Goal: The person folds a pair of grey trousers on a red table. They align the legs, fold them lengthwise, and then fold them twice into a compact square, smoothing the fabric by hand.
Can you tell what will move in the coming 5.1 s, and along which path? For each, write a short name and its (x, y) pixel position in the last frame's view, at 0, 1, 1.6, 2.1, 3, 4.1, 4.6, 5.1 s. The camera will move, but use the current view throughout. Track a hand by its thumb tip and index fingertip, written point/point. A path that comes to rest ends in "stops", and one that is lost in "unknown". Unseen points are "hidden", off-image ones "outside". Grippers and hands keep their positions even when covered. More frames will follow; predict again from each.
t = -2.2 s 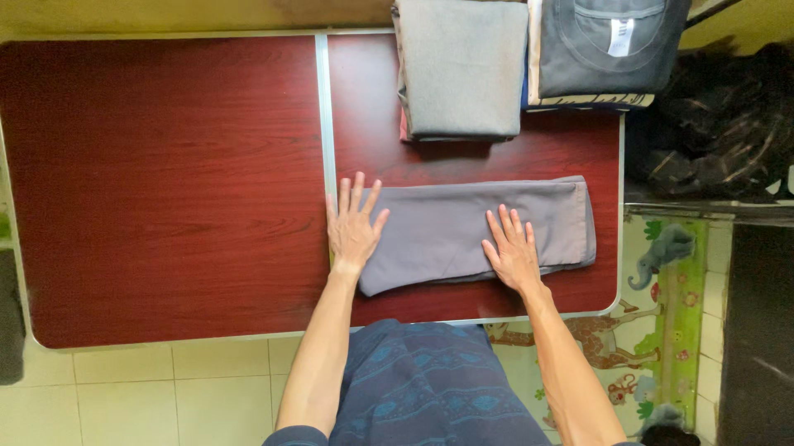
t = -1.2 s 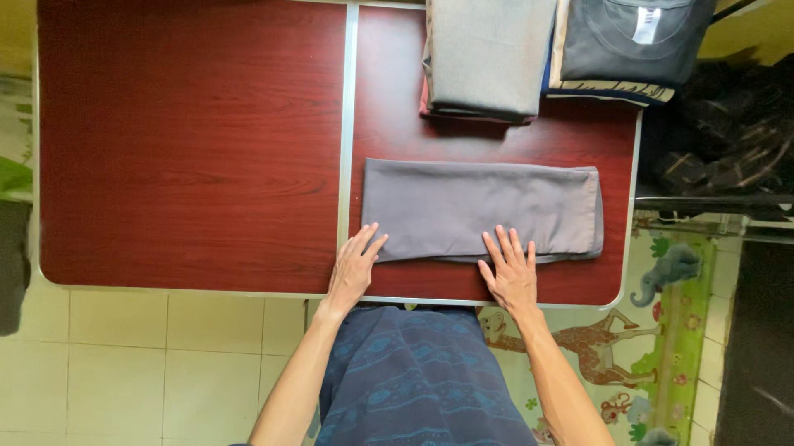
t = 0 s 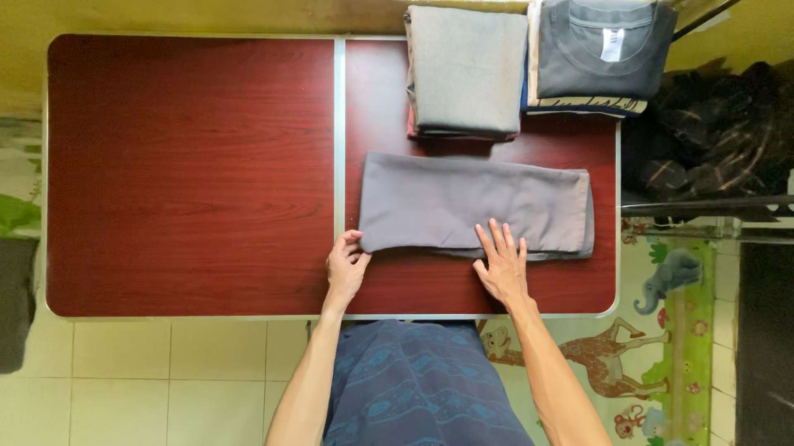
left hand: (367, 252)/(361, 235) (366, 248)/(368, 237) (360, 248)/(365, 241) (370, 246)/(372, 235) (371, 250)/(367, 243) (409, 208)/(406, 180) (409, 207)/(407, 176) (415, 220)/(414, 189)
right hand: (479, 262)/(479, 226) (475, 264)/(480, 225) (474, 264)/(480, 226) (476, 265)/(482, 226) (475, 265)/(481, 226) (424, 213)/(430, 182) (541, 187)/(561, 162) (430, 231)/(435, 201)

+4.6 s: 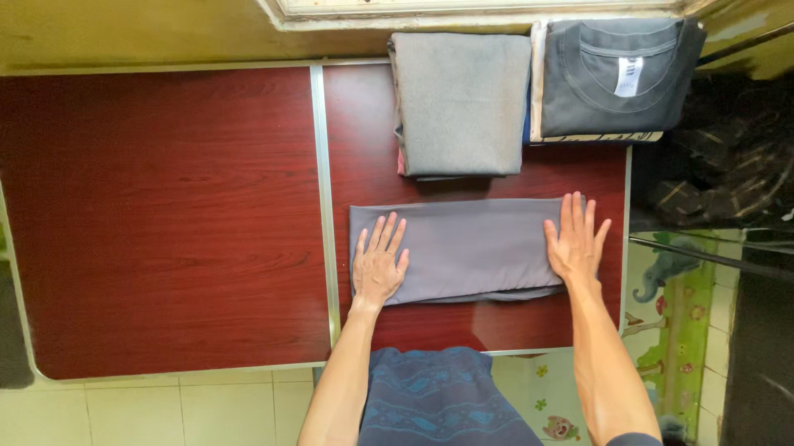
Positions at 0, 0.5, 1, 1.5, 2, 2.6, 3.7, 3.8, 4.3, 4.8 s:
grey trousers: (474, 250) (474, 250) (474, 250) (474, 250) (471, 253) (469, 248) (463, 255) (462, 255) (468, 259) (447, 247)
left hand: (405, 251)/(401, 218) (411, 265)/(409, 234) (368, 292)/(367, 263) (376, 241)/(378, 213) (370, 226)/(354, 218) (362, 245)/(352, 246) (354, 249)/(343, 243) (353, 249)/(343, 244) (374, 261)/(364, 260) (350, 257)/(341, 254)
right hand: (547, 222)/(570, 195) (428, 275)/(432, 243) (486, 294)/(508, 262) (462, 267)/(472, 218) (466, 291)/(472, 212) (461, 299)/(467, 214) (460, 293)/(466, 212) (459, 294)/(465, 211) (459, 293)/(465, 213) (436, 291)/(433, 269)

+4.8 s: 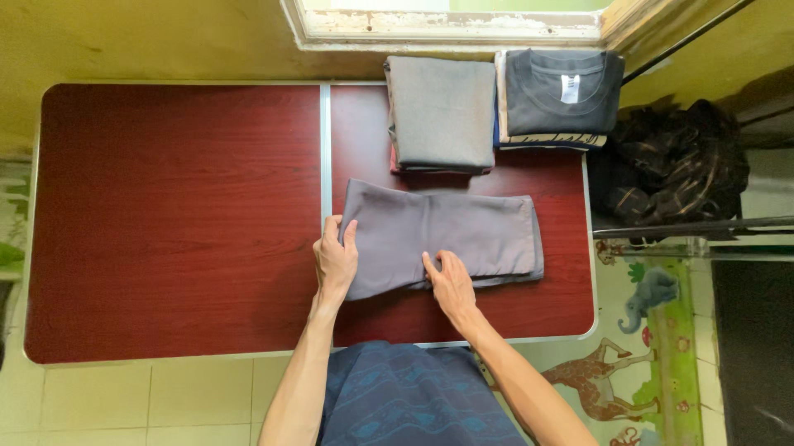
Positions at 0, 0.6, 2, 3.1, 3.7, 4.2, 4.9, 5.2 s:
grey trousers: (437, 240) (433, 246) (470, 236) (470, 240) (461, 244) stops
left hand: (353, 220)/(344, 221) (357, 223)/(349, 224) (450, 217)/(440, 212) (481, 241)/(485, 229) (421, 247)/(405, 249) (447, 252)/(419, 232) (463, 239)/(448, 203) (461, 238)/(447, 203)
right hand: (428, 275)/(424, 252) (433, 289)/(425, 283) (462, 256)/(463, 235) (521, 239)/(520, 229) (508, 231)/(514, 242) (514, 231)/(518, 226) (474, 221)/(487, 192) (478, 216)/(494, 188)

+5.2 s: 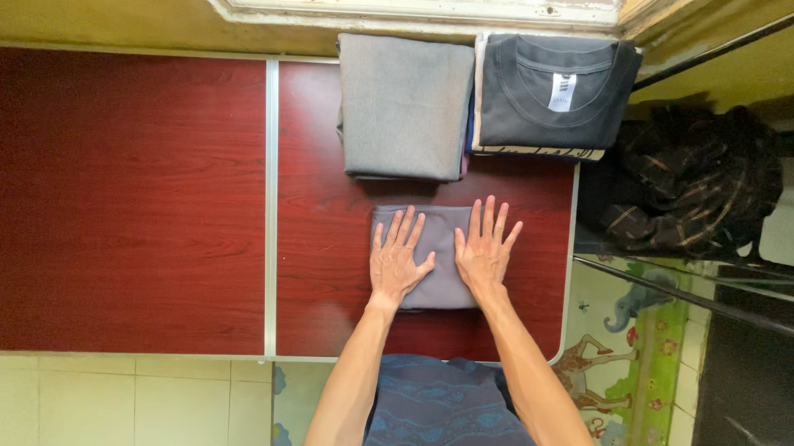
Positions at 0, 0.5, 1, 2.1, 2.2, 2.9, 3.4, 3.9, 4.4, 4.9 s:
grey trousers: (431, 258) (431, 258) (431, 258) (438, 301) (436, 296) (429, 287) (432, 286) stops
left hand: (433, 256)/(420, 214) (430, 249)/(423, 216) (442, 312)/(449, 281) (398, 291)/(402, 251) (402, 280)/(397, 243) (391, 238)/(386, 232) (387, 232)/(387, 229) (414, 259)/(417, 230) (423, 263)/(420, 230) (404, 305)/(398, 275)
right hand: (455, 232)/(478, 201) (469, 282)/(481, 250) (475, 280)/(485, 250) (457, 241)/(475, 212) (454, 236)/(470, 210) (477, 228)/(470, 223) (482, 223)/(469, 232) (423, 259)/(418, 232) (445, 263)/(464, 228) (415, 290)/(423, 260)

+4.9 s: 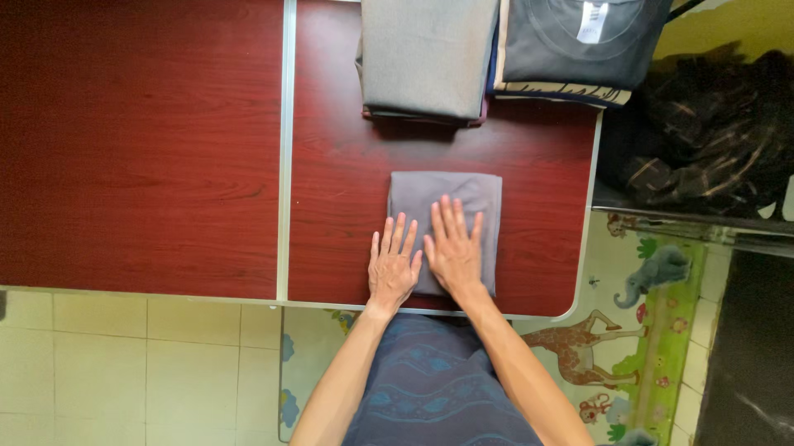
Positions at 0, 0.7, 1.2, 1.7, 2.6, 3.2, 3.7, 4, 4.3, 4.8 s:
grey trousers: (443, 233) (443, 233) (443, 233) (443, 233) (443, 233) (453, 232) (445, 203) (449, 218) (454, 208) (460, 197)
left hand: (419, 253)/(414, 221) (415, 261)/(410, 229) (438, 242)/(441, 211) (440, 235)/(437, 203) (436, 204)/(430, 166) (429, 205)/(414, 201) (414, 199)/(384, 176) (414, 220)/(389, 187) (414, 207)/(403, 183) (386, 197)/(405, 195)
right hand: (430, 239)/(439, 208) (477, 262)/(485, 233) (439, 251)/(440, 221) (473, 224)/(491, 191) (482, 186)/(504, 156) (491, 207)/(503, 195) (486, 206)/(499, 185) (490, 210)/(489, 203) (503, 203)/(500, 188) (515, 213)/(518, 209)

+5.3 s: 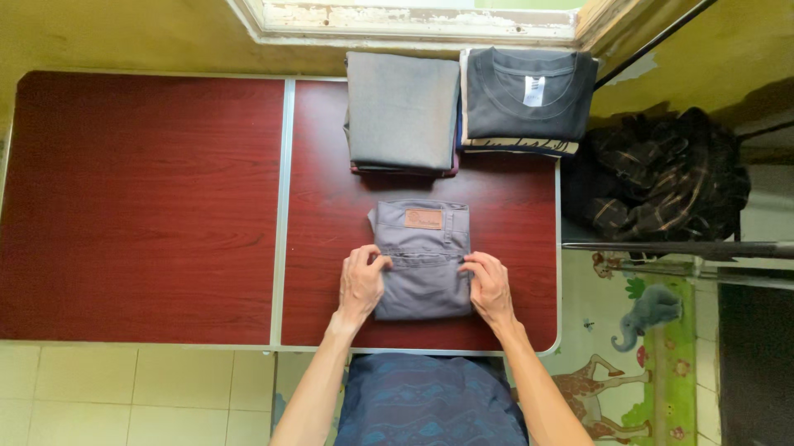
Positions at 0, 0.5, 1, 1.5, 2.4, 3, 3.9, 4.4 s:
left hand: (378, 268)/(388, 265) (412, 268)/(399, 236) (415, 246)/(415, 216) (403, 235)/(407, 210) (420, 254)/(419, 227) (406, 254)/(393, 245) (394, 235)/(390, 238) (412, 264)/(409, 234)
right hand: (477, 274)/(464, 268) (430, 266)/(439, 232) (427, 243)/(427, 215) (432, 233)/(431, 206) (428, 255)/(430, 228) (430, 248)/(437, 241) (436, 241)/(440, 238) (425, 249)/(420, 232)

